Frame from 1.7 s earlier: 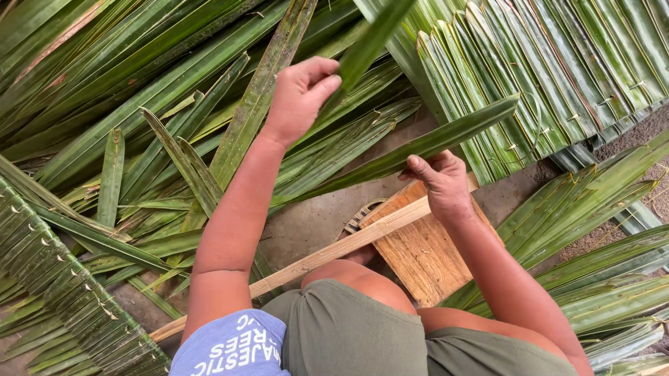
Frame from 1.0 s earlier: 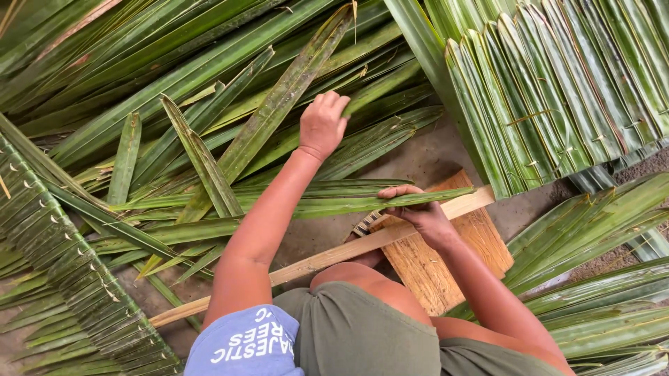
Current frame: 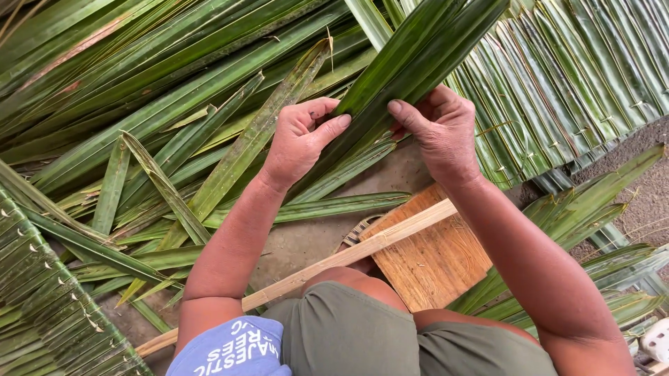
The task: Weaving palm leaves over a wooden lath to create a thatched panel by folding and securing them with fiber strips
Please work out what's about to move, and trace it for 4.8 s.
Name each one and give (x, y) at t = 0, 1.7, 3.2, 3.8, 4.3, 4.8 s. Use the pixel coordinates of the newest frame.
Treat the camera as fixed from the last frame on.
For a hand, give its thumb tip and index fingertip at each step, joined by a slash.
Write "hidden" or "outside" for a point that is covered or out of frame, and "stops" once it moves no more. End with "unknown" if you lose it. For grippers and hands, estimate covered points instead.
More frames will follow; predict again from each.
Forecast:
long green palm leaf: (408, 89) (514, 165) (443, 211) (439, 212) stops
long green palm leaf: (382, 68) (519, 106) (455, 195) (454, 200) stops
left hand: (353, 117)/(356, 115) (395, 56)/(372, 14) (454, 184)/(446, 172) (439, 187)/(432, 174) (436, 188)/(429, 175) (441, 190)/(434, 175)
right hand: (388, 104)/(400, 101) (559, 202)/(567, 188) (457, 213)/(463, 208) (449, 215)/(455, 208) (454, 214)/(459, 208) (454, 216)/(460, 210)

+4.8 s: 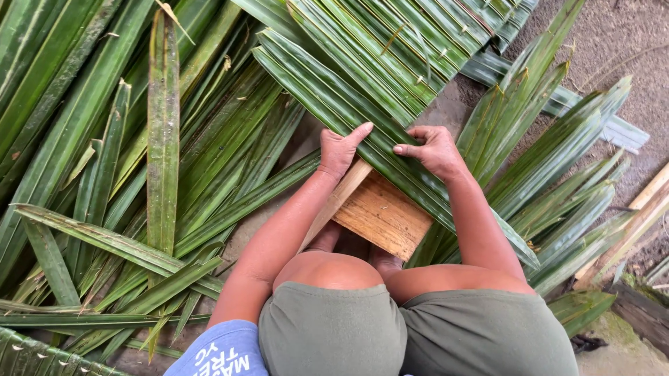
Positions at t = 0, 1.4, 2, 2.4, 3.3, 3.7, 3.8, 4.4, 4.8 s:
long green palm leaf: (382, 155) (374, 153) (374, 150) (374, 146) (335, 110) (331, 101) (329, 101) stops
long green palm leaf: (389, 134) (383, 133) (385, 130) (383, 129) (343, 84) (343, 77) (343, 76) (342, 72) (341, 77)
left hand: (374, 127)/(362, 115) (368, 127)/(357, 117) (367, 124)/(357, 115) (368, 123)/(358, 115) (365, 135)/(391, 139) (188, 56)/(176, 9) (208, 54)/(186, 16) (385, 109)/(366, 98) (375, 114)/(357, 110)
right hand: (396, 149)/(401, 140) (396, 151)/(408, 130) (397, 159)/(410, 150) (385, 144)/(405, 144) (382, 129)/(389, 121) (398, 128)/(406, 125) (397, 127)/(410, 131) (390, 123)/(396, 116) (405, 114)/(407, 109)

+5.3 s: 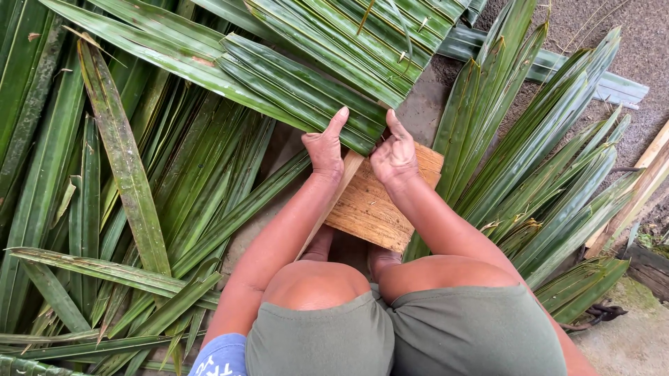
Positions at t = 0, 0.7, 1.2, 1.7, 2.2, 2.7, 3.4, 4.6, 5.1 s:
long green palm leaf: (293, 104) (290, 102) (290, 101) (286, 102) (287, 106) (288, 103) (289, 102) (297, 96) (300, 88)
left hand: (346, 113)/(331, 113) (348, 110)/(334, 112) (350, 108)/(335, 106) (345, 106)/(328, 103) (346, 107)/(331, 105) (346, 105)/(332, 104) (346, 102)/(330, 100) (353, 99)/(347, 109) (353, 98)/(350, 114)
right hand: (390, 113)/(383, 113) (385, 129)/(377, 133) (390, 123)/(382, 128) (391, 112)/(381, 106) (386, 105)/(398, 107) (394, 104)/(392, 99) (383, 132)/(373, 141) (365, 145)/(373, 131) (371, 140)/(379, 129)

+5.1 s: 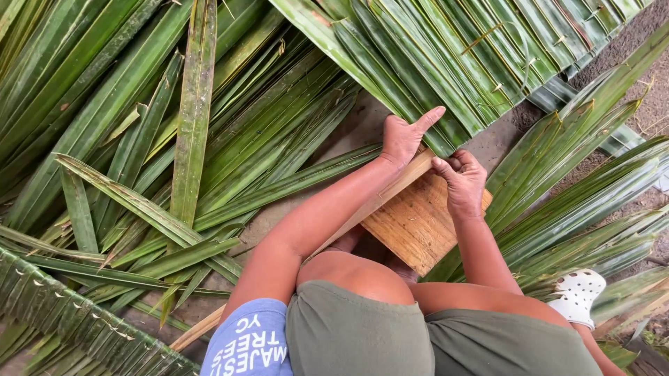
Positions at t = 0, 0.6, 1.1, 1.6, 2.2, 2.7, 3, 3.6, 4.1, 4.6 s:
long green palm leaf: (385, 88) (386, 86) (385, 85) (387, 79) (389, 78) (392, 81) (390, 79) (397, 79) (391, 80) (387, 80)
long green palm leaf: (398, 73) (401, 69) (400, 68) (403, 61) (404, 63) (408, 66) (408, 64) (412, 66) (407, 66) (404, 68)
thin fiber strip: (521, 42) (521, 42) (521, 42) (521, 42) (521, 42) (521, 42) (521, 42) (517, 57) (553, 95) (482, 136)
left hand: (434, 113)/(423, 128) (443, 111)/(424, 131) (457, 104)/(437, 118) (450, 99)/(434, 102) (462, 108)/(442, 106) (471, 109)/(449, 104) (466, 111)/(444, 109) (459, 107)/(431, 120) (456, 106)/(428, 121) (456, 110)/(438, 109)
right hand: (433, 159)/(443, 151) (457, 117)/(463, 117) (457, 111)/(463, 108) (455, 108)/(461, 107) (457, 109)/(460, 107) (463, 115)/(466, 113) (457, 110)/(461, 109) (468, 50)/(475, 44) (564, 59)/(567, 59) (476, 112)/(483, 114)

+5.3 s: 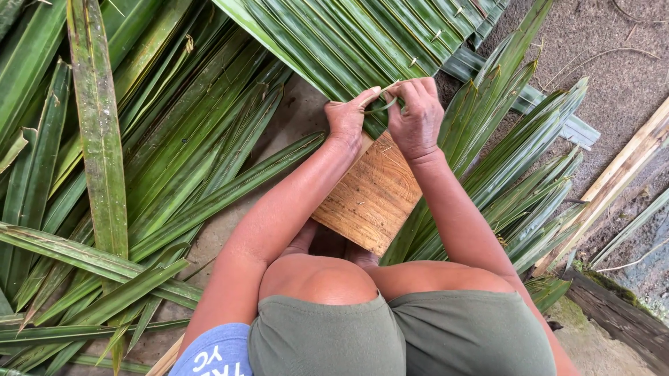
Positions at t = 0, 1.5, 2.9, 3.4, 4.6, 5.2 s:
long green palm leaf: (310, 68) (305, 70) (316, 71) (308, 62) (310, 54) (327, 62)
long green palm leaf: (324, 52) (321, 54) (332, 56) (322, 45) (323, 39) (344, 46)
thatched palm panel on a wooden lath: (371, 31) (363, 21) (373, 25) (365, 14) (356, 17) outside
thin fiber strip: (387, 100) (373, 89) (381, 92) (397, 90) (368, 145) outside
left hand: (382, 89)/(367, 89) (369, 98)/(351, 91) (387, 89)/(367, 85) (375, 91)/(359, 92) (375, 83)/(358, 81) (370, 122)/(370, 143)
right hand: (385, 88)/(391, 91) (378, 101)/(381, 93) (382, 113)/(382, 108) (383, 105)/(382, 107) (313, 183)/(336, 208) (473, 124)/(462, 105)

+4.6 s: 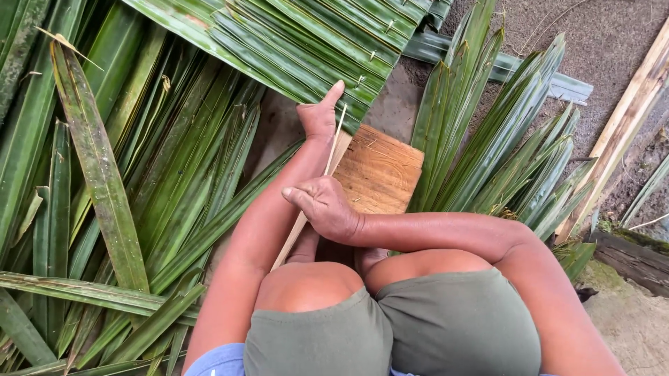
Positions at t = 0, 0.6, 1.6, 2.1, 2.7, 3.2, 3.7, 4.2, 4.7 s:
long green palm leaf: (277, 73) (286, 77) (284, 46) (301, 39) stops
long green palm leaf: (285, 57) (295, 60) (293, 30) (308, 23) stops
thatched palm panel on a wooden lath: (308, 31) (314, 8) outside outside stops
thin fiber strip: (334, 144) outside stops
narrow ribbed palm leaf: hidden (450, 149) (450, 149) (450, 149) (450, 149) (450, 149) (486, 136) (424, 166) (419, 171)
broad green palm leaf: hidden hidden (497, 165) (497, 165) (500, 168) (560, 135) stops
left hand: (342, 87)/(327, 89) (339, 123)/(345, 143) (347, 111)/(340, 107) (360, 137)/(364, 133) (368, 139)/(371, 137) (373, 146)/(377, 143) (397, 161)/(399, 155) (421, 148)/(420, 142) (417, 157)/(415, 150)
right hand: (288, 189)/(315, 208) (430, 105)/(418, 89) (439, 193)/(438, 184) (421, 191)/(431, 189) (484, 191)/(484, 192) (441, 165)/(452, 163) (474, 175)/(477, 178) (455, 158)/(453, 158) (442, 128)/(449, 128)

